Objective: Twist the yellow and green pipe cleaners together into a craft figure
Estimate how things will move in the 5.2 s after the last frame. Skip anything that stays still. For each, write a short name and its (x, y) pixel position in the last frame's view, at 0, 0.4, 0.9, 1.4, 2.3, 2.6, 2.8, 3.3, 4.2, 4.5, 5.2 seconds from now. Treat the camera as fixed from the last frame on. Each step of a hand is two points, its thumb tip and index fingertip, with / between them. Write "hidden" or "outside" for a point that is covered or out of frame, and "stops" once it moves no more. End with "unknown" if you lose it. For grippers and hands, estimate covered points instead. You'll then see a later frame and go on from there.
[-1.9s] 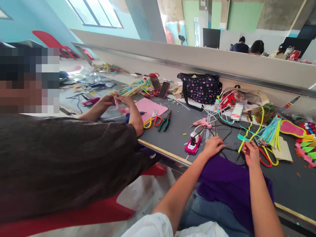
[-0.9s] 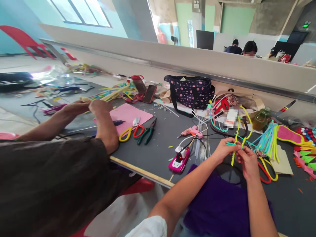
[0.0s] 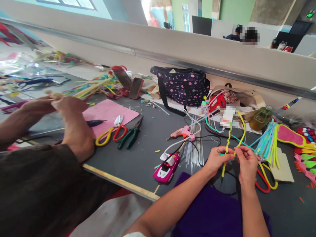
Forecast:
right hand: (236, 148)/(239, 148) (236, 148)/(237, 148) (236, 148)/(237, 149) (237, 149)/(237, 150) (238, 148)/(238, 150) (237, 148)/(238, 149) (238, 148)/(239, 150) (238, 148)/(238, 150) (253, 135)/(258, 130) (251, 131)/(256, 128) (248, 127)/(251, 126)

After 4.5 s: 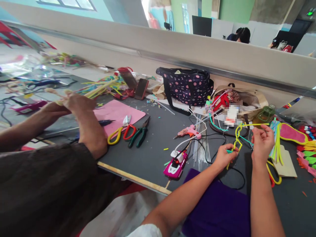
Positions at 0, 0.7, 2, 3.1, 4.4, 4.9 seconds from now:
yellow and green pipe cleaner figure: (236, 141) (238, 141) (236, 149) (237, 150) (233, 148) (234, 149)
pink fan with yellow rim: (293, 134) (293, 134) (293, 134) (292, 134) (274, 124) (276, 127)
left hand: (239, 154)/(239, 152) (241, 155)/(240, 153) (235, 148)/(234, 145) (235, 148)/(235, 146) (233, 147)/(232, 145) (233, 147)/(232, 145)
right hand: (256, 128)/(261, 125) (253, 125)/(255, 124) (250, 141)/(248, 142) (290, 137)/(297, 139) (266, 124)/(266, 127) (273, 143)/(277, 144)

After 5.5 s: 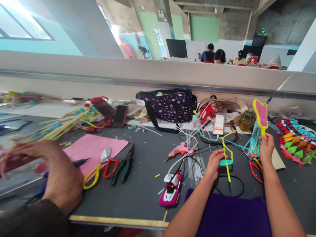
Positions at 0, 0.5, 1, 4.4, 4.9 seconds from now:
yellow and green pipe cleaner figure: (227, 156) (226, 155) (226, 156) (218, 154) (213, 148)
pink fan with yellow rim: (261, 115) (249, 117) (247, 118) (253, 124) (253, 124)
left hand: (225, 154)/(225, 152) (225, 154)/(224, 152) (225, 154)/(224, 152) (217, 150)/(218, 146) (212, 146)/(211, 142)
right hand: (264, 136)/(262, 135) (246, 131)/(247, 132) (245, 135)/(245, 133) (210, 164)/(211, 166) (219, 182)/(220, 179)

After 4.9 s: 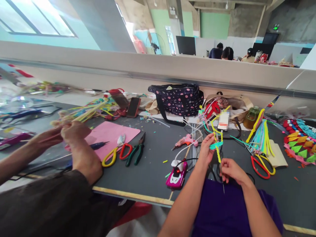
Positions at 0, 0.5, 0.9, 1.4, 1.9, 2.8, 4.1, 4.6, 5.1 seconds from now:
yellow and green pipe cleaner figure: (217, 139) (212, 135) (212, 137) (205, 135) (209, 135) (229, 154) (230, 152) (229, 155) (231, 155)
thin silver wire: (222, 178) (222, 180) (223, 179) (229, 171) (241, 174) (235, 137) (221, 148) (217, 149) (218, 153)
left hand: (216, 138)/(215, 134) (211, 136)/(209, 132) (211, 137)/(209, 133) (203, 134)/(203, 131) (209, 135)/(208, 132) (221, 144)/(216, 139) (222, 135)/(222, 137) (218, 134)/(218, 136) (223, 140)/(222, 142)
right hand: (220, 171)/(221, 169) (217, 173)/(215, 173) (218, 170)/(215, 168) (227, 172)/(224, 172) (239, 174)/(240, 175) (232, 144)/(231, 141) (234, 147)/(233, 153) (233, 152)/(232, 154) (234, 147)/(234, 147)

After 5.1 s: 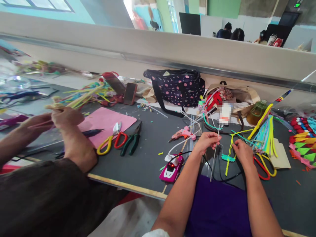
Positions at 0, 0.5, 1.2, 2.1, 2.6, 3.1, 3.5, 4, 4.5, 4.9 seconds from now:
yellow and green pipe cleaner figure: (230, 152) (240, 154) (237, 157) (238, 158) (238, 158) (238, 158) (239, 161) (242, 158) (236, 151) (240, 153)
thin silver wire: (215, 151) (214, 151) (217, 149) (223, 143) (222, 143) (216, 142) (216, 144) (218, 141) (215, 136) (226, 135)
left hand: (222, 138)/(221, 139) (223, 140)/(221, 141) (226, 140)/(226, 140) (224, 146)/(225, 149) (220, 148)/(220, 150) (211, 147)/(212, 148) (212, 149)/(213, 150) (215, 148)/(215, 151) (211, 143)/(212, 144) (217, 133)/(219, 133)
right hand: (234, 144)/(234, 144) (244, 142)/(246, 145) (241, 139)/(241, 142) (239, 132)/(234, 127) (233, 135)/(230, 132) (232, 137)/(229, 134) (230, 145)/(233, 147) (241, 140)/(242, 144) (235, 138)/(237, 141) (244, 131)/(243, 128)

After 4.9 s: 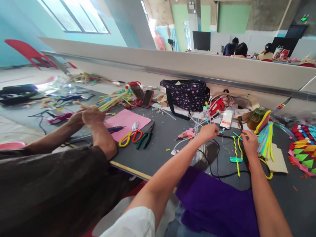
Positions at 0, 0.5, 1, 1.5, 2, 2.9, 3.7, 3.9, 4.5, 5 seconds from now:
right hand: (242, 134)/(241, 131) (236, 131)/(234, 128) (232, 135)/(231, 136) (232, 136)/(230, 136) (231, 136)/(229, 136) (224, 134)/(223, 136) stops

